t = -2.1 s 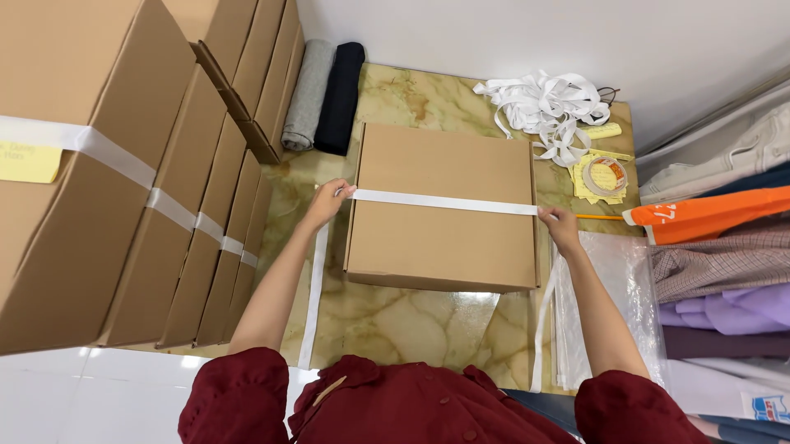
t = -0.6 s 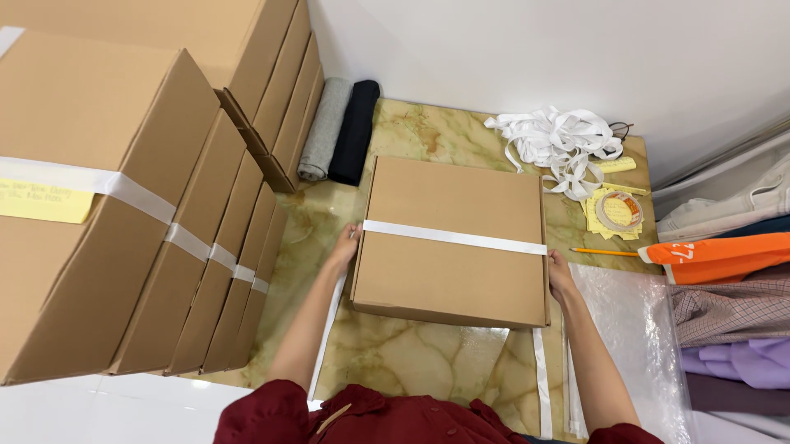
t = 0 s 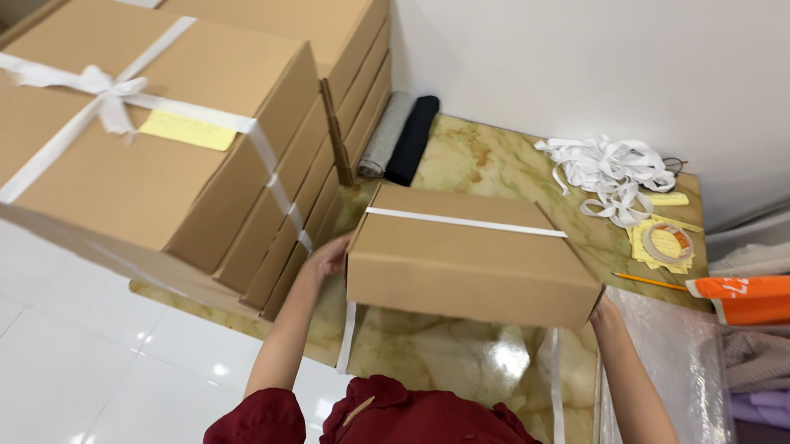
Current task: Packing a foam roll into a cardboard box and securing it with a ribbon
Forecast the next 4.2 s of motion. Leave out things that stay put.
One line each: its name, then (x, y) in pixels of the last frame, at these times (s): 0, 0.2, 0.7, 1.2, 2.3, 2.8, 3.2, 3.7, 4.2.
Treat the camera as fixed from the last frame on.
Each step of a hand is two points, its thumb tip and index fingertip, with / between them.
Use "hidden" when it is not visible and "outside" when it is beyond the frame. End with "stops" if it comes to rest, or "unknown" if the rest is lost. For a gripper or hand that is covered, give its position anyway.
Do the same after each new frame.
brown cardboard box: (472, 253) (465, 247) (452, 190) (455, 170) stops
long white ribbon: (467, 222) (455, 211) (356, 237) (387, 224) (442, 212) (453, 214) stops
left hand: (371, 225)/(374, 243) (352, 230)/(359, 240) (344, 208)/(348, 212) (368, 204)/(376, 201) (437, 202)/(439, 199) (453, 205)/(458, 209) stops
right hand: (560, 264)/(552, 266) (559, 253)/(548, 252) (540, 227)/(534, 230) (519, 214)/(512, 212) (460, 204)/(457, 205) (457, 201)/(457, 207) (457, 205)/(461, 215) (458, 206)/(458, 214) (487, 203)/(481, 204)

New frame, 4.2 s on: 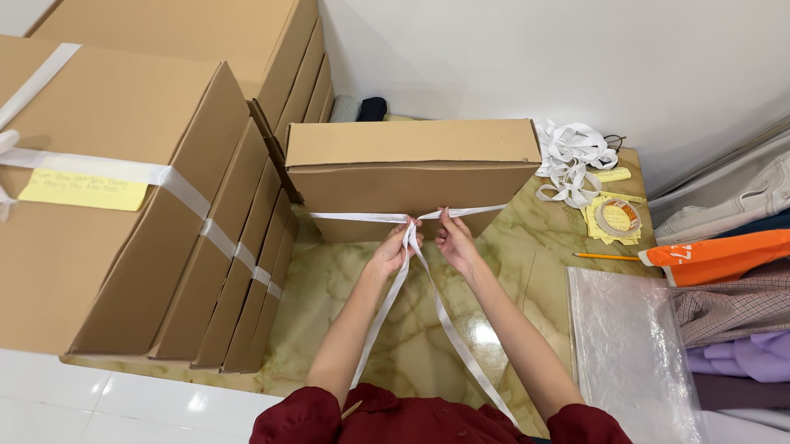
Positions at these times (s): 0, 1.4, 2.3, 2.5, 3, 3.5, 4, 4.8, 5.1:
long white ribbon: (412, 224) (423, 235) (429, 226) (421, 233) (411, 236) (406, 225) (400, 224) (399, 221) (405, 219)
left hand: (411, 217)/(418, 217) (427, 218)/(419, 224) (432, 218)/(424, 218) (425, 225)/(419, 228) (414, 225)/(408, 231) (414, 217)/(407, 222) (396, 220)/(396, 230) (398, 239)/(408, 254) (388, 219)/(396, 227)
right hand: (441, 206)/(437, 208) (492, 357)/(495, 351) (547, 421)/(557, 412) (557, 426)/(559, 416) (481, 301)/(485, 294) (407, 224)/(412, 229) (404, 219)/(407, 222) stops

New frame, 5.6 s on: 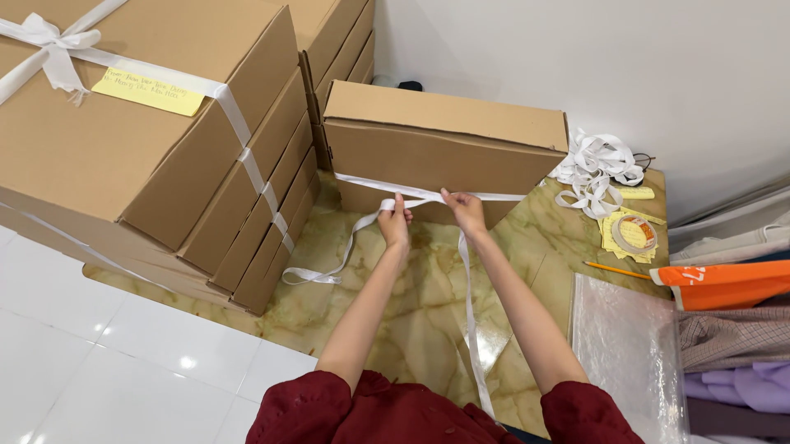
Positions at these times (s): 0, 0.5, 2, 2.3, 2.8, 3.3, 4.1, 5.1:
left hand: (399, 191)/(406, 206) (397, 187)/(399, 196) (478, 84)/(473, 114) (461, 79)/(459, 102) (460, 95)/(455, 97) (463, 117)/(465, 107) (460, 122)/(466, 105) (468, 140)/(462, 106)
right hand: (441, 191)/(442, 201) (437, 188)/(439, 198) (425, 220)/(429, 218) (418, 223)/(431, 225) (402, 231)/(403, 228) (424, 235)/(422, 229) (428, 240)/(424, 235) (429, 245)/(426, 240)

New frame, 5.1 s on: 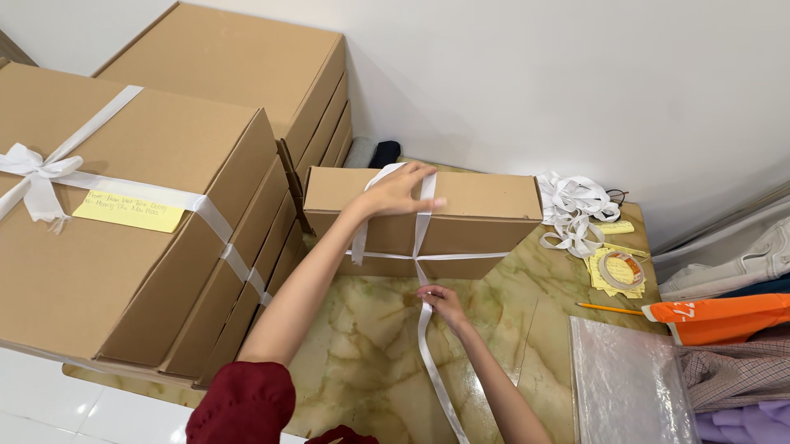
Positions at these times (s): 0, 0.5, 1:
brown cardboard box: (422, 222) (427, 246) (422, 243)
long white ribbon: (416, 258) (419, 274) (422, 276)
left hand: (442, 206)/(434, 172) (441, 271)/(441, 202) (401, 287)/(375, 202)
right hand: (421, 295)/(418, 290) (421, 309)/(418, 296) (478, 299)/(471, 283)

